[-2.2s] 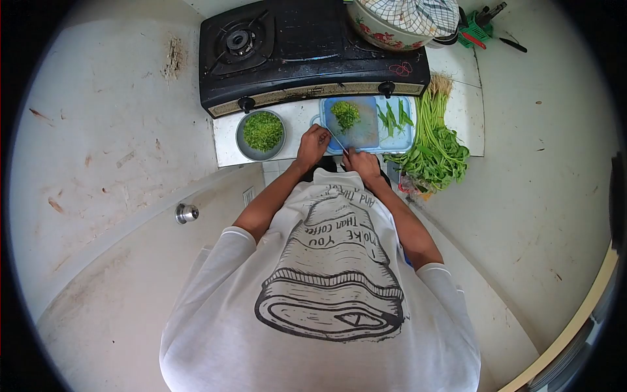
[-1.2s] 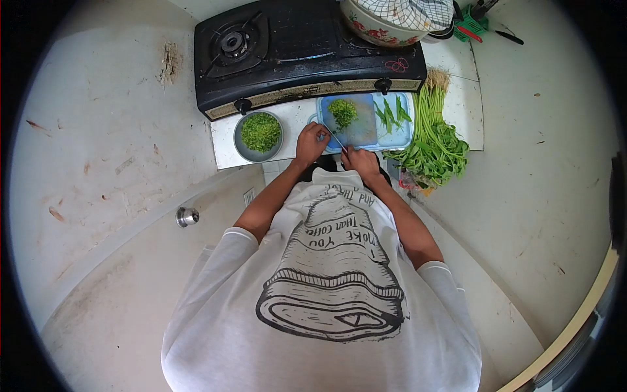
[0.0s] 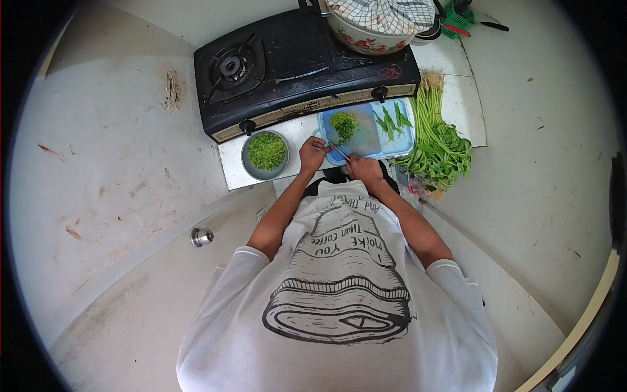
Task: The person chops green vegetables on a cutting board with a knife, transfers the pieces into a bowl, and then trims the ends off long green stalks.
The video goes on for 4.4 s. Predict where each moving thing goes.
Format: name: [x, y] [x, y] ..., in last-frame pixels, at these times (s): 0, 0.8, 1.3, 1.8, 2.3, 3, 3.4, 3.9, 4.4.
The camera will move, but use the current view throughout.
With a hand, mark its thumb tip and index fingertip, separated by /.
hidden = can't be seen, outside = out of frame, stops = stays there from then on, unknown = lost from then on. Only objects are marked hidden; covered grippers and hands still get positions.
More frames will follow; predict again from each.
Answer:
kitchen knife with red handle: [340, 152] [342, 150] [340, 151] [340, 153] [339, 154] [346, 138] [352, 140] [363, 139] [356, 133]
left hand: [332, 148]/[323, 145] [331, 149]/[323, 145] [331, 149]/[323, 146] [330, 149]/[324, 145] [330, 149]/[324, 146] [337, 150]/[339, 133] [337, 147]/[341, 127] [329, 143]/[329, 123] [324, 156]/[326, 141]
right hand: [347, 165]/[356, 162] [347, 165]/[357, 162] [346, 164]/[355, 162] [347, 164]/[355, 163] [346, 167]/[355, 164] [357, 152]/[365, 147] [361, 152]/[369, 150] [372, 147]/[379, 144] [365, 139]/[373, 137]

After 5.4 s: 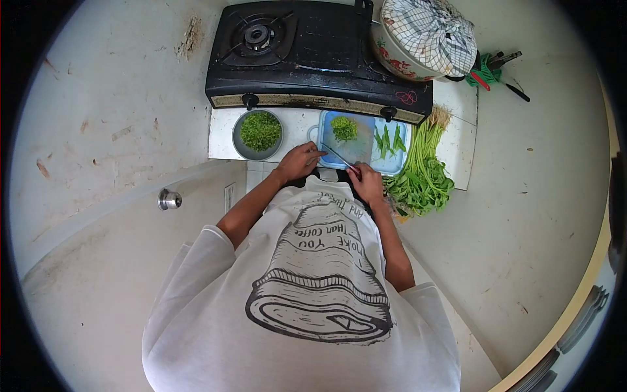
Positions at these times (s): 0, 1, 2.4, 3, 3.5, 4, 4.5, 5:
kitchen knife with red handle: [343, 160] [340, 166] [354, 152] [391, 173] [404, 190] stops
left hand: [315, 161]/[326, 155] [312, 149]/[314, 144] [328, 145]/[341, 127] [367, 141]/[373, 135] [388, 155]/[397, 155] [390, 149]/[396, 149] [388, 146]/[394, 151] [380, 148]/[387, 149]
right hand: [349, 171]/[356, 169] [348, 178]/[356, 176] [357, 165]/[365, 163] [391, 186]/[395, 189] [403, 203]/[403, 207] [403, 199]/[402, 203] stops

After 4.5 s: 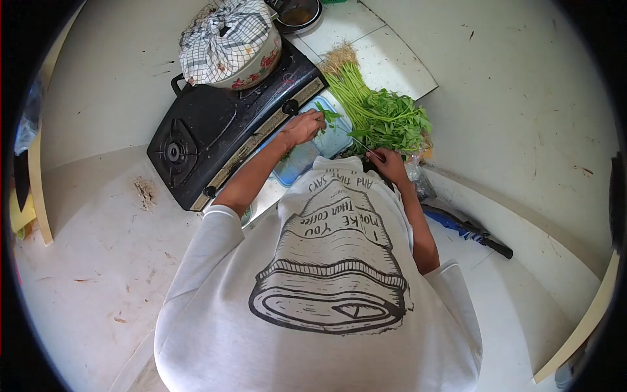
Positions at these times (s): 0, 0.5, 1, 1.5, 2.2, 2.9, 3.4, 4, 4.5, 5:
kitchen knife with red handle: [365, 147] [366, 145] [368, 145] [355, 127] [297, 103] [266, 135] [261, 154] [295, 170] stops
small bunch of leafy green sprigs: [321, 127] [319, 133] [320, 131] [312, 121] [312, 132] [283, 161] [275, 176] [278, 169] stops
left hand: [316, 130]/[325, 128] [313, 137]/[320, 131] [316, 136]/[320, 131] [308, 111]/[309, 110] [314, 137]/[307, 128] [274, 171]/[277, 164] [268, 188]/[268, 185] [271, 178]/[272, 172] [279, 184]/[278, 175] [279, 185]/[278, 174]
right hand: [368, 155]/[375, 157] [369, 152]/[376, 154] [369, 152]/[375, 152] [359, 144]/[371, 146] [307, 127]/[316, 126] [274, 161]/[275, 158] [266, 176]/[270, 173] [305, 177]/[313, 174] [307, 173]/[314, 167] [308, 173]/[315, 165]

